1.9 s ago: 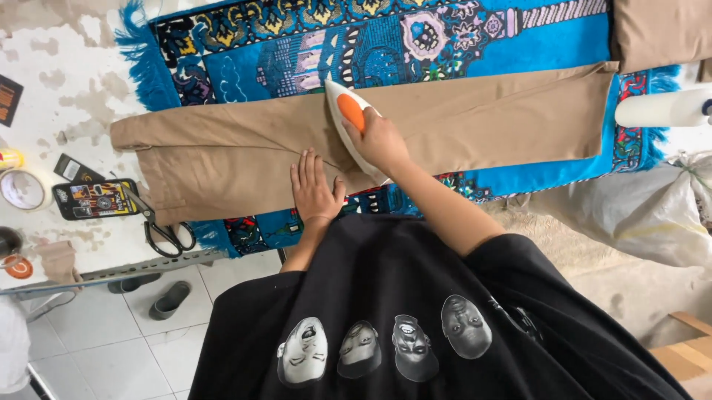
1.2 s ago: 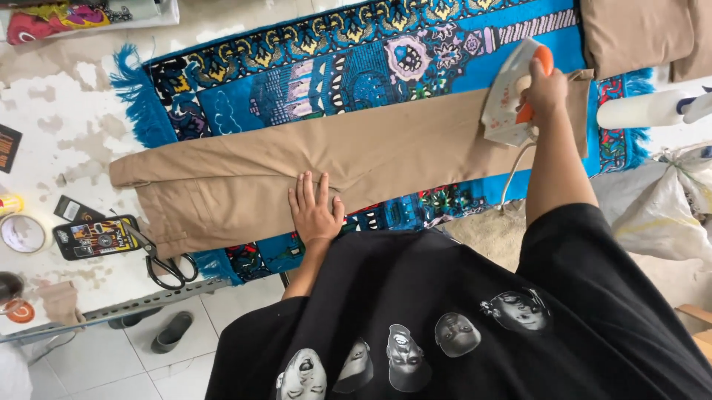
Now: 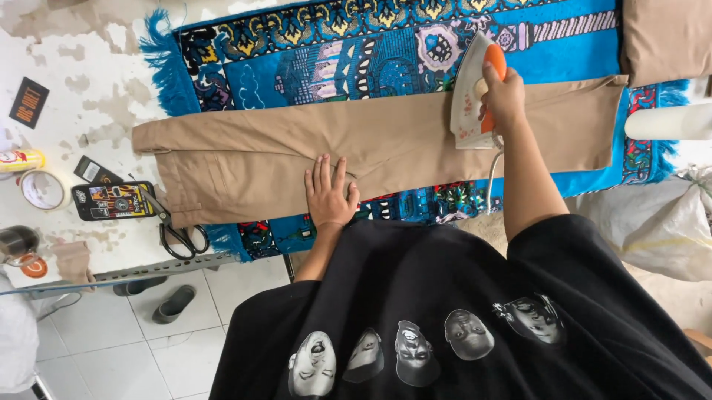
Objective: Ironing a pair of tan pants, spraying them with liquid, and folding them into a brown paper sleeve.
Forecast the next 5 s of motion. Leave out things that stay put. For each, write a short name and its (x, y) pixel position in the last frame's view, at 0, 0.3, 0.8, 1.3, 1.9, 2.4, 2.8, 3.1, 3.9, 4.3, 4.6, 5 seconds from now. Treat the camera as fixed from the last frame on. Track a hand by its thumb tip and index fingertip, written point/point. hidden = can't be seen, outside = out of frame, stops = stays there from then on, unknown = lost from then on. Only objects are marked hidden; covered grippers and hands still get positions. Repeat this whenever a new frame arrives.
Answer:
white and orange iron: (478, 93) (392, 147) (491, 104) (498, 104) (451, 114) (523, 101) (362, 139) (287, 135) (263, 147) (287, 139) (286, 142) (236, 131)
left hand: (352, 184)/(343, 159) (352, 186)/(333, 158) (354, 183)/(335, 157) (353, 184)/(335, 157) (354, 187)/(336, 159) (353, 186)/(336, 160) (325, 186)/(304, 163) (183, 142)/(166, 156) (165, 141)/(174, 146) (168, 145)/(173, 149) (155, 146)/(138, 147) (184, 165)/(161, 146)
right hand: (484, 65)/(486, 82) (387, 135)/(396, 142) (500, 80)/(511, 93) (505, 82)/(505, 94) (454, 100)/(469, 106) (526, 102)/(536, 84) (366, 148)/(364, 133) (289, 141)/(289, 128) (277, 155)/(273, 142) (300, 150)/(299, 136) (295, 152)/(296, 137) (249, 139)/(251, 123)

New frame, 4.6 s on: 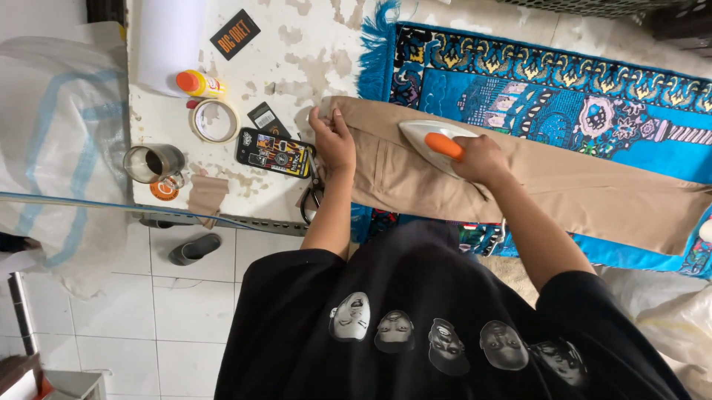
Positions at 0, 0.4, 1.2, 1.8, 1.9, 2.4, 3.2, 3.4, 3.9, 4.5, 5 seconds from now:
white and orange iron: (442, 147) (409, 128) (400, 134) (366, 118) (376, 121) (374, 116) (508, 180) (468, 160) (510, 195) (493, 188) (457, 155)
left hand: (335, 112)/(317, 108) (363, 140)/(348, 116) (355, 143)/(338, 119) (363, 149)/(331, 122) (364, 150)/(332, 122) (357, 149)/(335, 122) (366, 142)/(349, 117) stops
right hand: (451, 160)/(450, 144) (422, 136)/(422, 120) (416, 142)/(415, 127) (385, 123)/(379, 107) (396, 126)/(391, 112) (385, 121)/(385, 109) (500, 184)/(501, 176) (463, 168)/(463, 157) (498, 198)/(497, 187) (484, 193)/(482, 183) (453, 163)/(449, 151)

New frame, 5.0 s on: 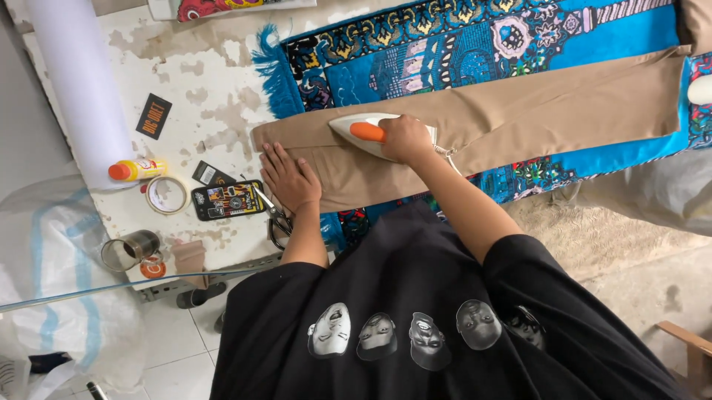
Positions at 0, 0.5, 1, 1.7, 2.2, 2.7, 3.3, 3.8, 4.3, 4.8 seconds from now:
white and orange iron: (372, 134) (491, 110) (445, 116) (618, 103) outside outside outside stops
tan pants: (467, 127) (467, 127) (467, 127) (467, 127) (467, 127) (467, 127) (467, 127) (458, 131) (473, 139) (402, 145)
left hand: (301, 158)/(275, 143) (303, 157)/(275, 140) (302, 157)/(276, 142) (468, 133)/(452, 109) (480, 157)/(463, 133) (476, 171)/(449, 151) (479, 172)/(454, 151) (482, 173)/(458, 151) (479, 144)/(457, 149) (434, 135)/(420, 122)
right hand: (389, 142)/(383, 132) (496, 108)/(498, 103) (462, 119)/(468, 106) (650, 103)/(649, 107) outside outside (677, 135)/(689, 134) (653, 119)/(663, 113) (653, 131)/(663, 131) (467, 200)/(458, 185)

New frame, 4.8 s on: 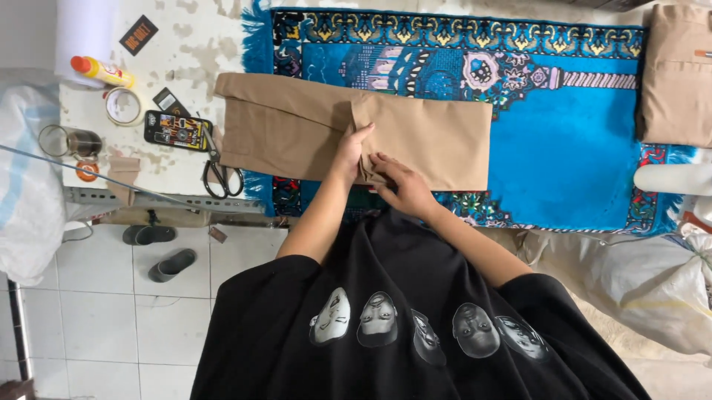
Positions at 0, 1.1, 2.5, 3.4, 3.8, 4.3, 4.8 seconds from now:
tan pants: (358, 136) (348, 133) (348, 131) (509, 148) (475, 127) (460, 129) (455, 129)
left hand: (374, 124)/(369, 111) (351, 106)/(350, 98) (334, 140)/(313, 116) (332, 171)/(313, 162) (465, 133)/(464, 122) (429, 114)/(422, 99) (419, 97)/(407, 104)
right hand: (376, 186)/(372, 169) (447, 157)/(464, 134) (463, 150)/(482, 141) (633, 174)/(637, 164) (508, 181)/(512, 143) (502, 141)/(524, 118) (481, 142)/(502, 119)

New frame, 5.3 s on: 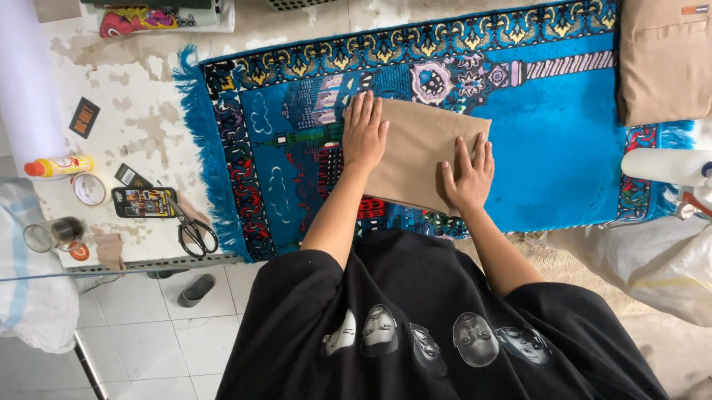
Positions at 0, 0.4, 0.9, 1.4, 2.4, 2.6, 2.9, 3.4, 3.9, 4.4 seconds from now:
tan pants: (417, 153) (417, 153) (417, 153) (415, 154) (419, 175) (418, 173) (421, 172) stops
left hand: (387, 121)/(379, 95) (385, 126)/(376, 97) (381, 149)/(358, 120) (373, 163)/(347, 144) (382, 212)/(368, 202) (383, 219)/(359, 202) (401, 174)/(383, 149) (403, 175)/(383, 148) (361, 165)/(353, 160) (354, 173)/(350, 167)
right hand: (444, 162)/(462, 135) (446, 144)/(469, 116) (442, 163)/(467, 135) (430, 205)/(447, 175) (473, 215)/(464, 195) (471, 208)/(477, 181) (441, 142)/(456, 111) (462, 169)/(484, 142) (472, 177)/(490, 153) (463, 177)/(478, 151)

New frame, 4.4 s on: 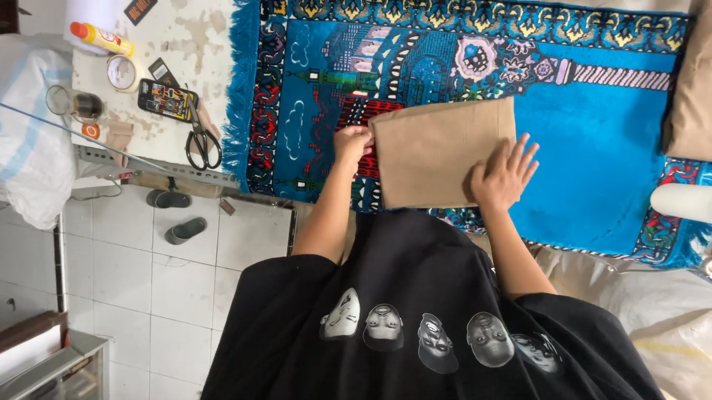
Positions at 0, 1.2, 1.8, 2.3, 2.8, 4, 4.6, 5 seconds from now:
white spray bottle: (682, 202) (682, 202) (682, 202) (682, 202) (682, 202) (682, 202) outside (631, 223)
left hand: (371, 133)/(369, 128) (375, 142)/(366, 130) (382, 126)/(365, 106) (396, 128)/(374, 106) (419, 125)/(408, 114) (410, 182)/(400, 147) (385, 211)/(402, 198) (359, 209)/(375, 201)
right hand: (479, 161)/(502, 136) (390, 132)/(385, 119) (444, 118)/(463, 92) (460, 117)/(477, 89) (469, 128)/(483, 99) (472, 182)/(501, 155) (692, 180)/outside (645, 211)/(687, 222)

